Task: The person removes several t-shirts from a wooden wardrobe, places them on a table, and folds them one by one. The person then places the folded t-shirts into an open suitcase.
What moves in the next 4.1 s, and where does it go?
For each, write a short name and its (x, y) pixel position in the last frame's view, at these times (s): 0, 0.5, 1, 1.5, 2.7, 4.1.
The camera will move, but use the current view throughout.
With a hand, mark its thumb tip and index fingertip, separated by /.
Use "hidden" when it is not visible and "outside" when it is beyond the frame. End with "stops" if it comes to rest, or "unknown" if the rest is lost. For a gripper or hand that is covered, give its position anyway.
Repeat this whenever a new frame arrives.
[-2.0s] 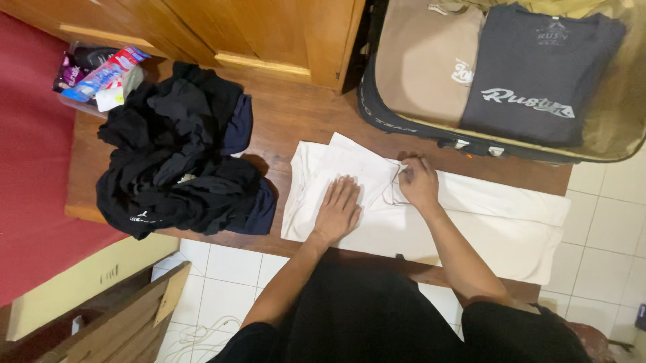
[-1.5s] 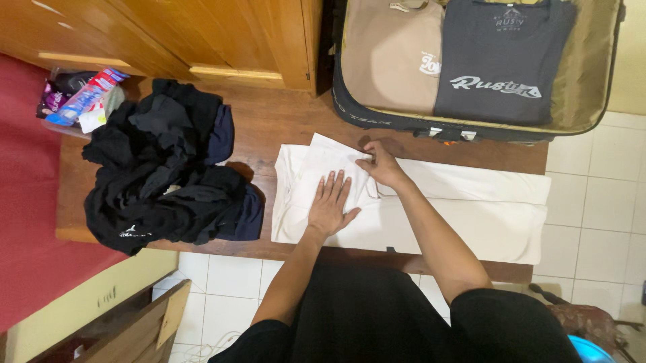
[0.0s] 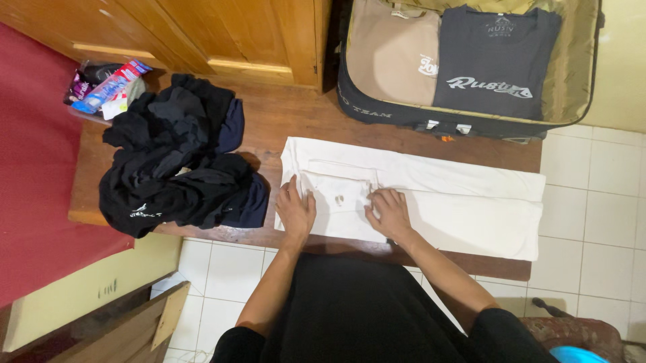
white printed t-shirt: (409, 200) (404, 202) (408, 205) (393, 204) (374, 212) (390, 208)
left hand: (310, 195)/(295, 176) (339, 203)/(334, 180) (331, 197)/(322, 175) (351, 210)/(351, 190) (399, 248)/(405, 229) (406, 244)/(412, 226)
right hand: (369, 206)/(370, 197) (365, 190)/(370, 190) (348, 222)/(347, 201) (354, 226)/(354, 204) (494, 274)/(502, 277) (503, 273)/(505, 271)

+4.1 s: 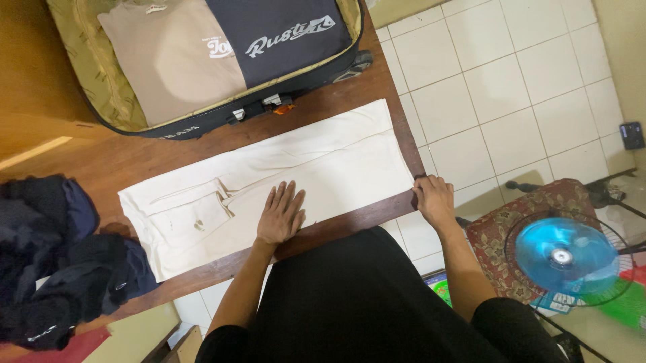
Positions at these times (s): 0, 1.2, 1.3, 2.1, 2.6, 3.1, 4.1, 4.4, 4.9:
white printed t-shirt: (271, 187) (271, 194) (270, 190) (268, 181) (267, 184) (269, 190) (286, 193) (275, 197) (268, 179)
left hand: (302, 212)/(301, 191) (205, 169)/(193, 158) (200, 167)/(185, 155) (277, 159)/(262, 139) (285, 162)/(268, 141) (322, 194)/(310, 171) (197, 281)/(172, 274) (203, 260)/(180, 252) (175, 187)/(155, 173)
right hand: (414, 189)/(415, 186) (384, 106)/(381, 100) (378, 105)/(377, 99) (288, 156)/(287, 129) (377, 111)/(390, 85) (362, 172)/(365, 146) (400, 177)/(414, 146) (375, 197)/(392, 172) (223, 224)/(206, 205)

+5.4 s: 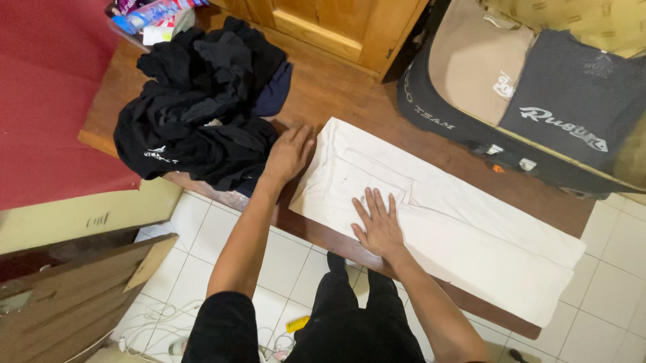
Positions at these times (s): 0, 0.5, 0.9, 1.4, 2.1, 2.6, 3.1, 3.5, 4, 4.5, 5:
white printed t-shirt: (432, 220) (429, 221) (436, 240) (418, 230) (452, 233) (425, 231) (421, 233) (427, 231) (422, 228) (426, 232) (421, 235)
left hand: (310, 141)/(305, 127) (288, 208)/(279, 210) (347, 246)/(348, 240) (490, 339)/(506, 330) (576, 345)/(577, 331) (512, 303)/(494, 290) (495, 289)/(483, 272) (488, 288)/(482, 268) (514, 282)/(514, 260) (512, 285)/(512, 257) (497, 280)/(504, 256)
right hand: (354, 225)/(356, 199) (352, 224)/(355, 197) (453, 277)/(473, 267) (521, 321)/(538, 323) (586, 283)/(567, 277) (505, 255)/(504, 239) (522, 235)/(521, 225) (523, 233)/(519, 223) (532, 229)/(534, 224) (508, 278)/(510, 250) (498, 311)/(494, 280)

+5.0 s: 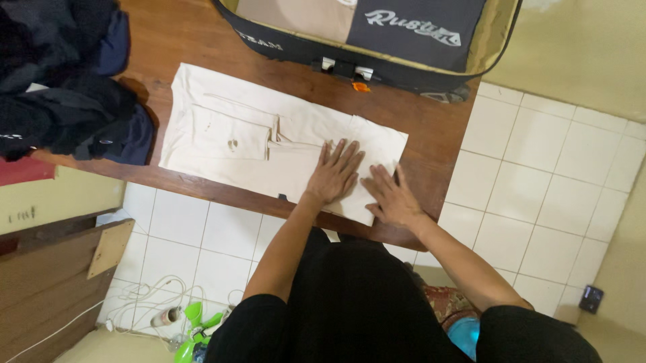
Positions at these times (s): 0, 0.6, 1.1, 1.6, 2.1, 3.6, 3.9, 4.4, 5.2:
white printed t-shirt: (281, 143) (282, 157) (293, 160) (290, 176) (244, 139) (210, 103) (213, 104) (217, 104) (220, 109)
left hand: (358, 176)/(364, 152) (374, 248)/(367, 230) (381, 238)/(378, 224) (312, 209)/(326, 211) (207, 161)/(222, 158) (148, 98)/(129, 89) (157, 106)/(143, 99) (234, 149)/(229, 126) (238, 152)/(235, 125)
right hand: (368, 207)/(366, 179) (405, 208)/(398, 192) (397, 212)/(384, 193) (406, 154)/(406, 151) (240, 74)/(253, 72) (253, 74)/(263, 61) (251, 74)/(261, 73) (274, 109)/(286, 100) (255, 156)/(256, 128)

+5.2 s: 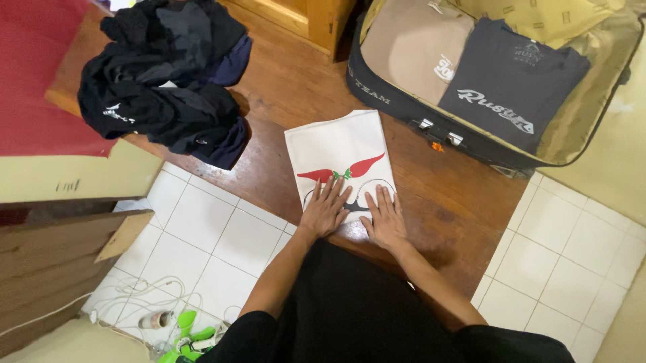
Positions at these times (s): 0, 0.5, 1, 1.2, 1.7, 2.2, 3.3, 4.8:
white printed t-shirt: (339, 169) (340, 180) (333, 178) (329, 183) (330, 180) (340, 169) (324, 180) (324, 186)
left hand: (348, 211)/(349, 186) (338, 208)/(345, 187) (333, 196)/(340, 176) (338, 166)/(342, 143) (299, 128)/(293, 102) (307, 175)/(303, 150) (307, 207)/(312, 183) (310, 149)/(302, 120)
right hand: (360, 218)/(368, 192) (353, 211)/(360, 193) (361, 183)/(385, 170) (338, 167)/(353, 148) (362, 156)/(386, 143) (315, 133)/(315, 113) (356, 228)/(369, 218) (363, 175)/(389, 165)

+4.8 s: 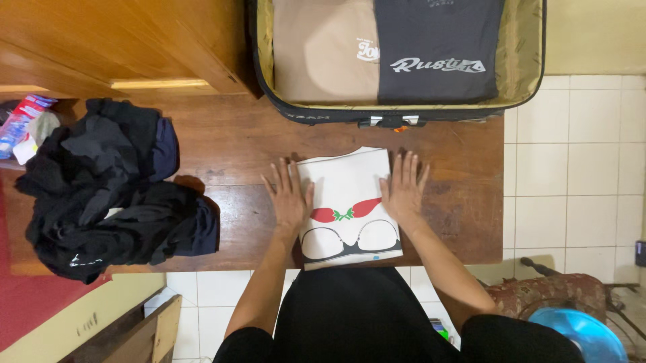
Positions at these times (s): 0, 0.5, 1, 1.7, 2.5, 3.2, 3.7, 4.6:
white printed t-shirt: (348, 209) (344, 221) (345, 225) (344, 225) (313, 197) (298, 204) (301, 213) (303, 205)
left hand: (316, 182)/(295, 159) (316, 231)/(295, 208) (329, 272)/(313, 245) (296, 184)/(286, 178) (236, 228)/(237, 222) (313, 242)/(300, 225) (284, 198)/(289, 186) (355, 231)/(353, 210)
right hand: (379, 178)/(398, 154) (384, 223)/(403, 199) (378, 263)/(391, 237) (380, 185)/(388, 162) (382, 252)/(370, 246) (343, 184)/(319, 173) (328, 262)/(316, 243) (335, 182)/(329, 157)

